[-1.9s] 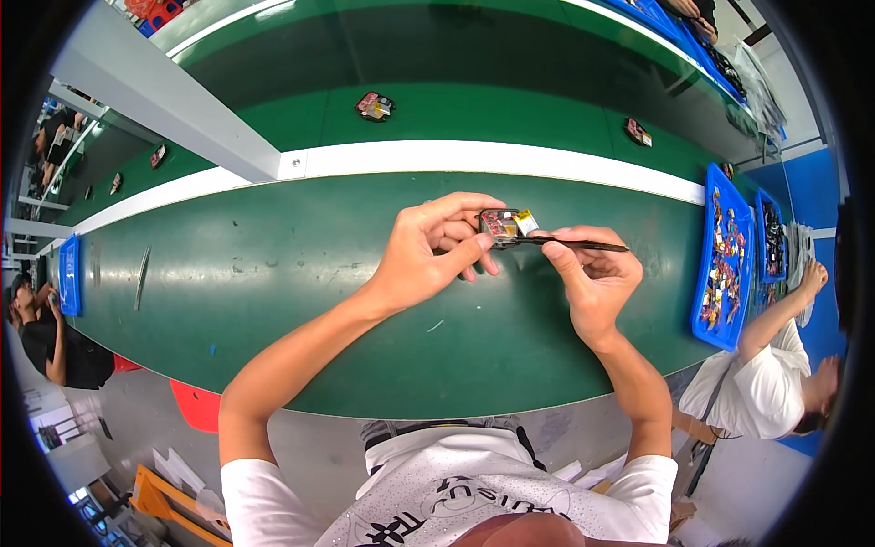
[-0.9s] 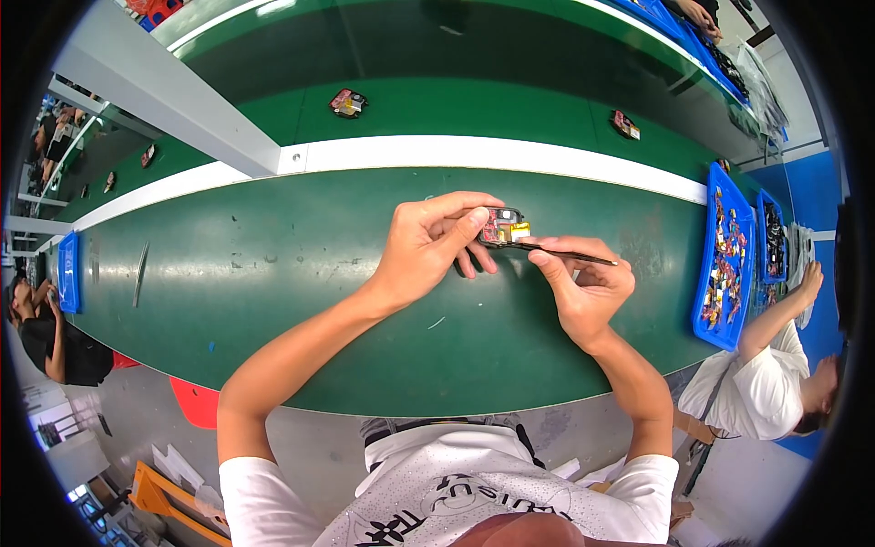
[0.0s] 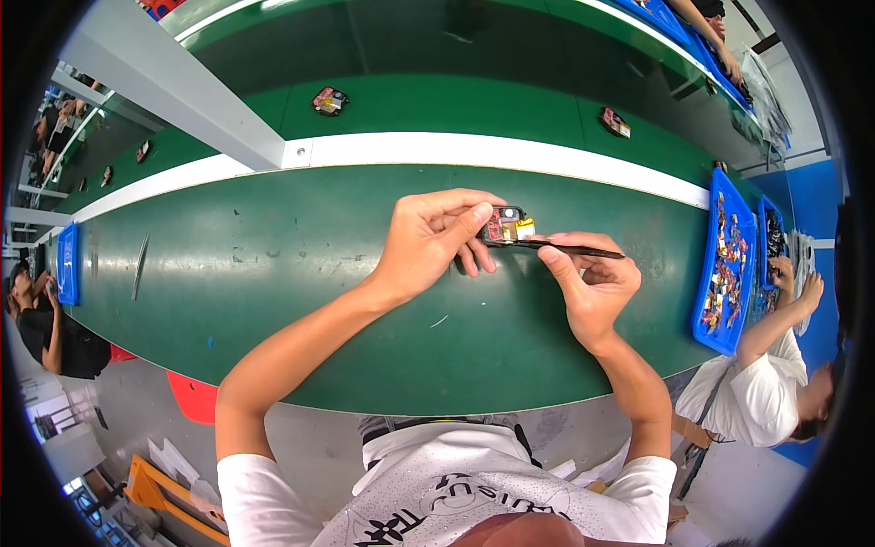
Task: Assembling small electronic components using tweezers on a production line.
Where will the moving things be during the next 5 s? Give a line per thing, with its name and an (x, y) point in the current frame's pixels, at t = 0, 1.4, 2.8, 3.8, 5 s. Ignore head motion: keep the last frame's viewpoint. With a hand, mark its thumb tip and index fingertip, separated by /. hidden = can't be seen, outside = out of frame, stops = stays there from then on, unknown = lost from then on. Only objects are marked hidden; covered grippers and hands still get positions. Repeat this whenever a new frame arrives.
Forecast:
black tweezers: (563, 248) (564, 251) (560, 251) (558, 244) (543, 277)
left hand: (487, 207)/(502, 207) (483, 207)/(501, 198) (480, 206)/(497, 201) (479, 210)/(494, 206) (487, 229)/(497, 213)
right hand: (544, 246)/(554, 238) (537, 245)/(548, 239) (531, 245)/(541, 240) (535, 244)/(543, 237) (522, 265)/(523, 266)

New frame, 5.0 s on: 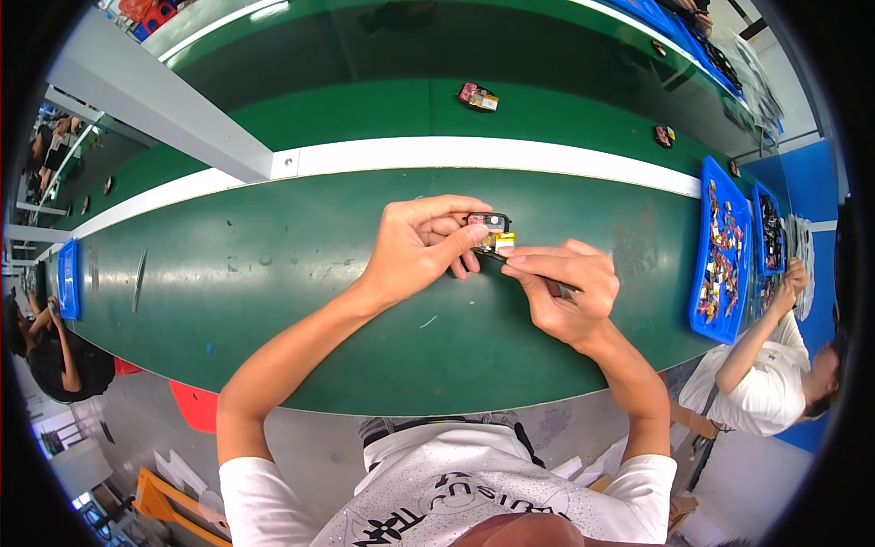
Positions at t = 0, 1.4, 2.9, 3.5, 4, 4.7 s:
black tweezers: (536, 273) (551, 232) (542, 238) (530, 236) (533, 239) (541, 237)
small black electronic module with battery: (491, 232) (275, 111) stops
small black electronic module with battery: (282, 118) (282, 118) (477, 233) (477, 230) (481, 230) (487, 236)
left hand: (479, 228)/(489, 212) (160, 152)/(162, 151) (456, 234)/(462, 217) (464, 235)/(468, 213) (468, 235)/(471, 213) (474, 241)/(478, 218)
right hand: (515, 262)/(515, 264) (533, 230)/(539, 225) (529, 241)/(538, 229) (515, 241)/(525, 229) (519, 241)/(528, 230) (523, 242)/(527, 233)

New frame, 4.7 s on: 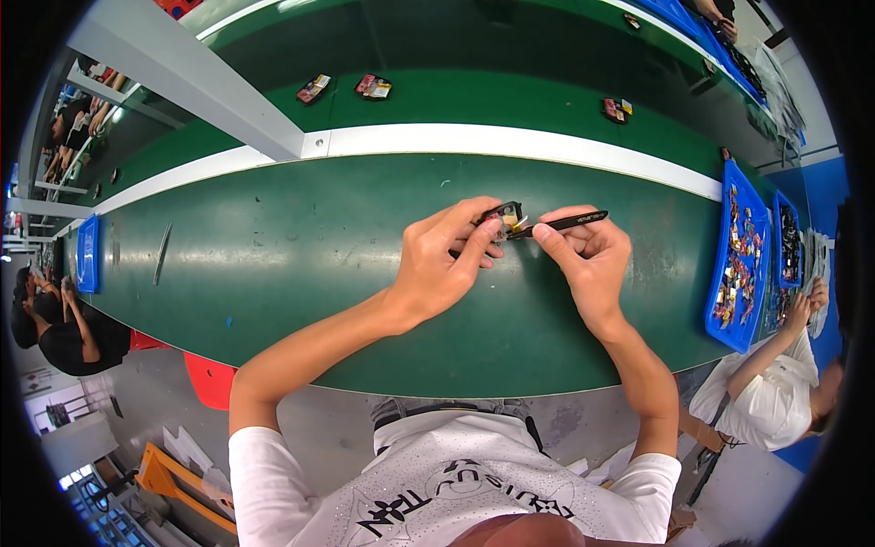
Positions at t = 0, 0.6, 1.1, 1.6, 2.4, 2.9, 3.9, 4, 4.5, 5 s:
black tweezers: (558, 224) (569, 235) (568, 249) (571, 250) (572, 258) (561, 281) (585, 227) (577, 229) (585, 223) (581, 222)
small black electronic module with battery: (505, 219) (514, 229) (519, 230) (524, 231) (527, 230) (533, 227) (429, 80) stops
small black electronic module with battery: (373, 88) (373, 88) (373, 88) (373, 88) (373, 88) (373, 88) (373, 88) (373, 88) (171, 201) (487, 236)
left hand: (492, 224)/(498, 202) (497, 219)/(507, 211) (502, 220)/(513, 211) (506, 220)/(517, 212) (510, 223)/(518, 210) (525, 227)/(527, 208) (248, 145)/(252, 146) (273, 90)/(273, 88) (221, 152)/(220, 158) (474, 226)/(479, 220)
right hand: (541, 228)/(545, 220) (545, 238)/(553, 230) (543, 248)/(551, 242) (545, 248)/(553, 242) (546, 257)/(554, 250) (553, 265)/(549, 264) (567, 227)/(579, 219) (560, 228)/(571, 220) (570, 222)/(575, 216) (567, 225)/(576, 214)

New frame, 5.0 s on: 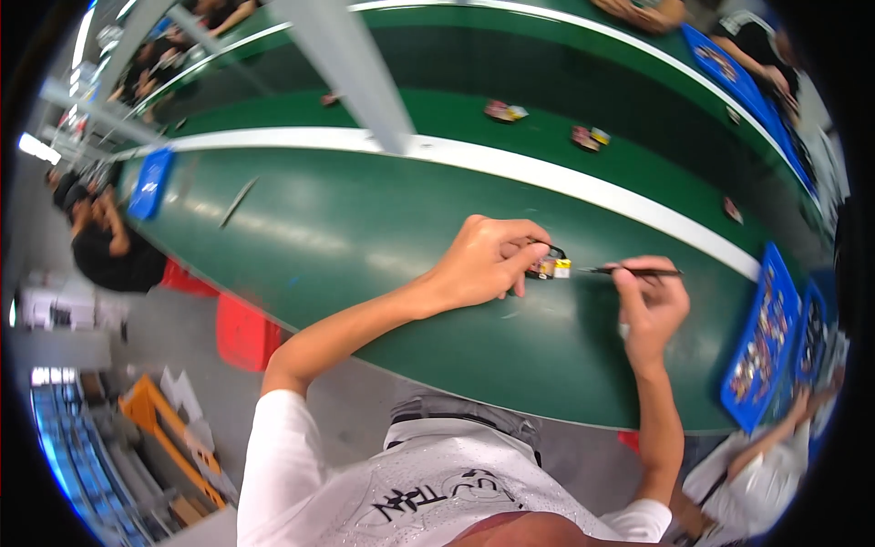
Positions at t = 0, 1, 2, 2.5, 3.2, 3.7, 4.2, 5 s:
black tweezers: (632, 272) (619, 277) (619, 302) (617, 307) (611, 298) (613, 310) (595, 341) (641, 276)
small black electronic module with battery: (550, 264) (588, 271) (589, 271) (587, 266) (580, 264) (583, 273) (581, 278) (583, 140)
small black electronic module with battery: (589, 138) (589, 138) (589, 138) (589, 138) (589, 138) (589, 138) (589, 138) (490, 108)
left hand: (541, 253)/(546, 250) (568, 267)/(577, 253) (569, 261)/(578, 254) (566, 260)/(574, 249) (560, 253)/(568, 248) (565, 263)/(573, 257) (569, 276)/(572, 262) (492, 84)/(475, 85)
right hand: (619, 272)/(629, 265) (606, 278)/(611, 271) (595, 296)/(605, 291) (594, 297)/(605, 294) (592, 296)/(605, 288) (590, 302)/(599, 298) (590, 319)/(584, 312) (625, 270)/(636, 263)

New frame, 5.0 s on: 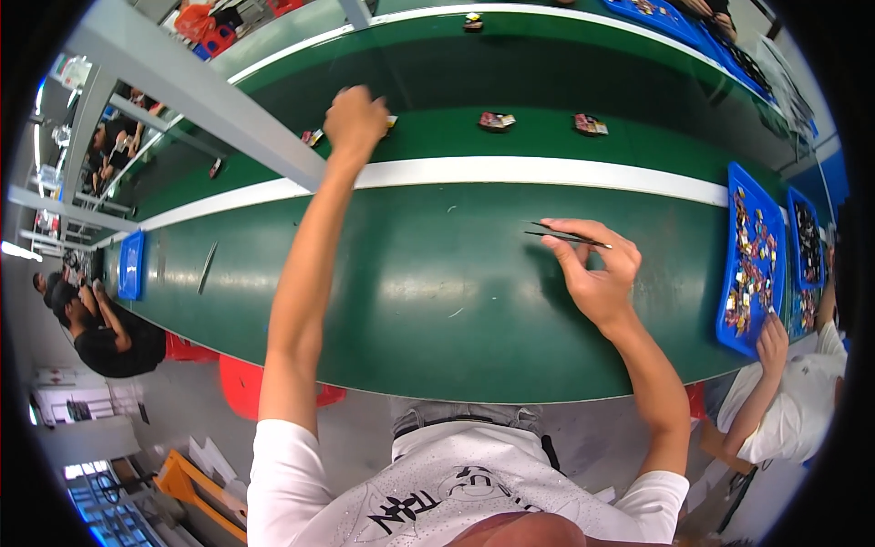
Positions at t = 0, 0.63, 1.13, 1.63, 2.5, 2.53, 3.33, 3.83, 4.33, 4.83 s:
black tweezers: (570, 237) (550, 224) (551, 250) (547, 250) (548, 248) (549, 248) (550, 269) (548, 267) (546, 283) (530, 297)
small black electronic module with battery: (390, 123) (415, 180) (484, 238) (488, 240) (487, 243) (488, 243) (493, 251) stops
left hand: (389, 99)/(376, 106) (400, 162)/(400, 168) (479, 234)/(479, 226) (487, 242)/(486, 230) (490, 246)/(488, 235) (489, 246)/(488, 234) (489, 245)/(495, 238) (486, 243)/(491, 237) (488, 247)/(494, 240) (495, 254)/(497, 242)
right hand: (551, 235)/(559, 225) (534, 234)/(542, 226) (532, 256)/(540, 243) (530, 254)/(538, 244) (531, 253)/(535, 246) (531, 253)/(536, 246) (526, 269)/(534, 261) (526, 269)/(533, 259) (520, 279)/(526, 273) (523, 289)/(513, 284)

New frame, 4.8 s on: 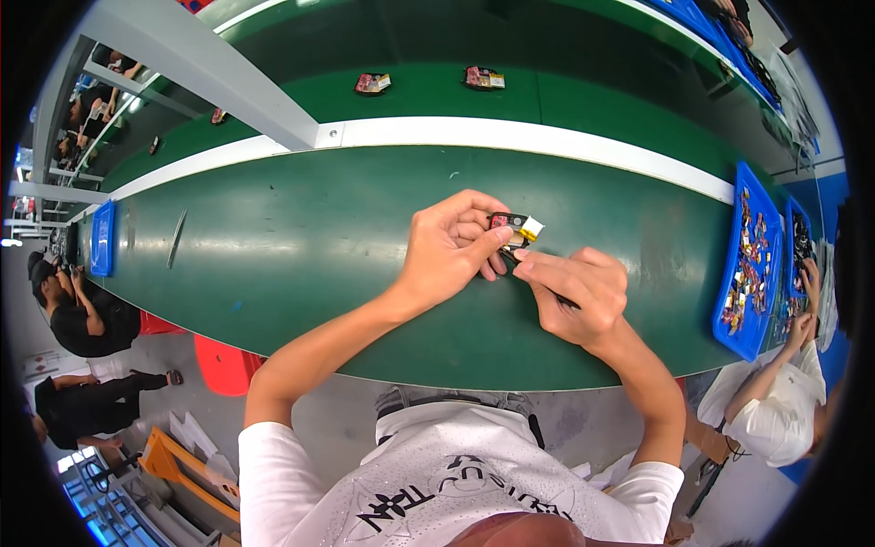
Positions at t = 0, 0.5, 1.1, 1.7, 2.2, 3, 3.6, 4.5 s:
black tweezers: (541, 280) (582, 225) (569, 219) (577, 217) (557, 240) (560, 234) (565, 241) (563, 261)
small black electronic module with battery: (513, 231) (449, 77) (414, 68) (375, 61) stops
small black electronic module with battery: (483, 78) (483, 78) (456, 76) (479, 211) (485, 235) (492, 236) (495, 240) (499, 247)
left hand: (504, 230)/(505, 216) (433, 78)/(429, 78) (443, 63)/(426, 74) (474, 191)/(470, 188) (491, 230)/(487, 216) (503, 238)/(497, 225) (496, 229)/(505, 220) (497, 238)/(510, 229)
right hand: (533, 270)/(526, 266) (561, 222)/(574, 215) (548, 217)/(558, 207) (559, 223)/(566, 214) (538, 243)/(547, 233) (543, 240)/(547, 232) (542, 247)/(550, 235) (535, 261)/(547, 255)

